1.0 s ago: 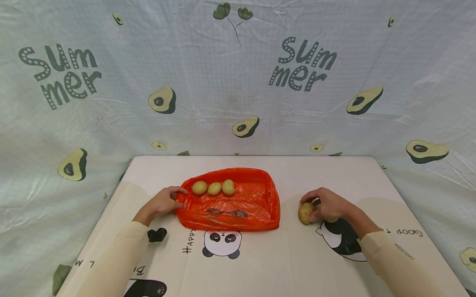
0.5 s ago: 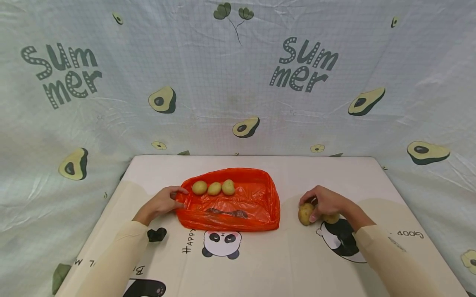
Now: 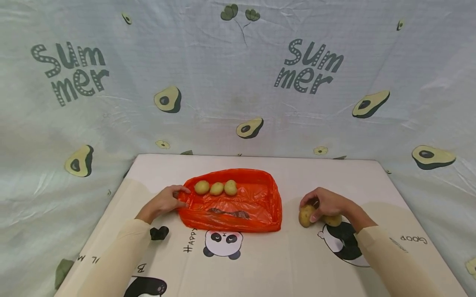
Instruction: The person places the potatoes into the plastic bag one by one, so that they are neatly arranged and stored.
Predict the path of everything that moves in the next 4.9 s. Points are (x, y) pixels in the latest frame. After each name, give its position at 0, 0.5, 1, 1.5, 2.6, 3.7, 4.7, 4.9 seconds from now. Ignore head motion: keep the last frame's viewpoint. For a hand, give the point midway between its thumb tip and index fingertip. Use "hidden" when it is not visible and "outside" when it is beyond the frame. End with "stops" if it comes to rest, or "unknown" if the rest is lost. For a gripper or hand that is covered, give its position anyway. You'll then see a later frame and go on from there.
oblong yellow-brown potato: (307, 215) (306, 215) (304, 214) (298, 208) (280, 202) (265, 200) (253, 201) (250, 201)
right hand: (301, 215) (301, 217) (297, 216) (291, 209) (274, 203) (259, 201) (246, 202) (244, 203)

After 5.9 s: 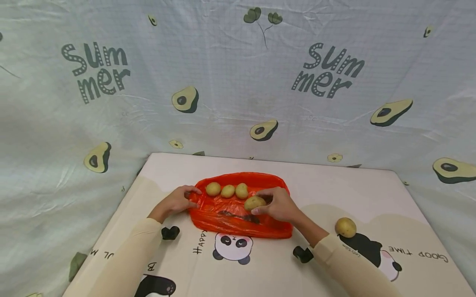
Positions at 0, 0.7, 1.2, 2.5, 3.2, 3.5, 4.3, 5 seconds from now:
oblong yellow-brown potato: (255, 203) (251, 201) (247, 202) (239, 203) (237, 203) stops
right hand: (249, 203) (245, 202) (241, 201) (234, 202) (231, 201) stops

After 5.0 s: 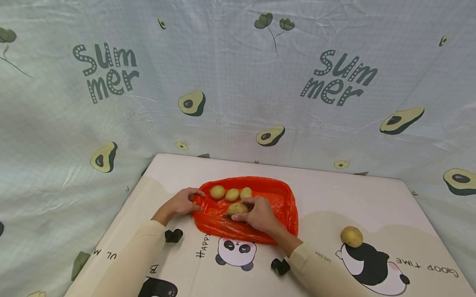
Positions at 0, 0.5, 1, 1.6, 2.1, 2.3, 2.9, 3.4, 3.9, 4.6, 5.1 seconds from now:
right hand: (233, 208) (232, 209) (231, 209) (231, 210) (230, 212) (231, 212) (232, 212) (234, 211) (245, 208) (263, 209) (275, 211)

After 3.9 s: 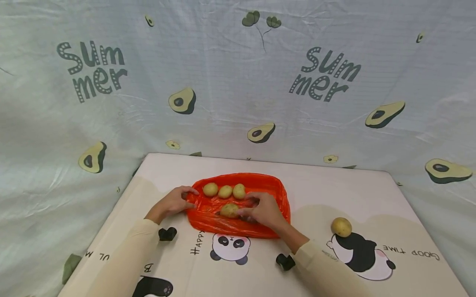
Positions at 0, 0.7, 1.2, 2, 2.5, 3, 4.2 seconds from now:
right hand: (237, 204) (256, 205) (267, 206) (289, 208) (303, 211) (318, 214) (333, 228)

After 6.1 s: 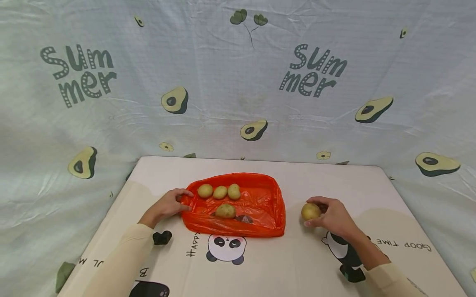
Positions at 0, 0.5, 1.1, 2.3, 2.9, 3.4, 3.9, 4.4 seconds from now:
round yellow-brown potato: (311, 213) (301, 209) (293, 208) (277, 207) (268, 207) (261, 207) (255, 208) (254, 207)
right hand: (302, 213) (292, 210) (284, 209) (269, 209) (260, 209) (252, 209) (247, 209) (246, 208)

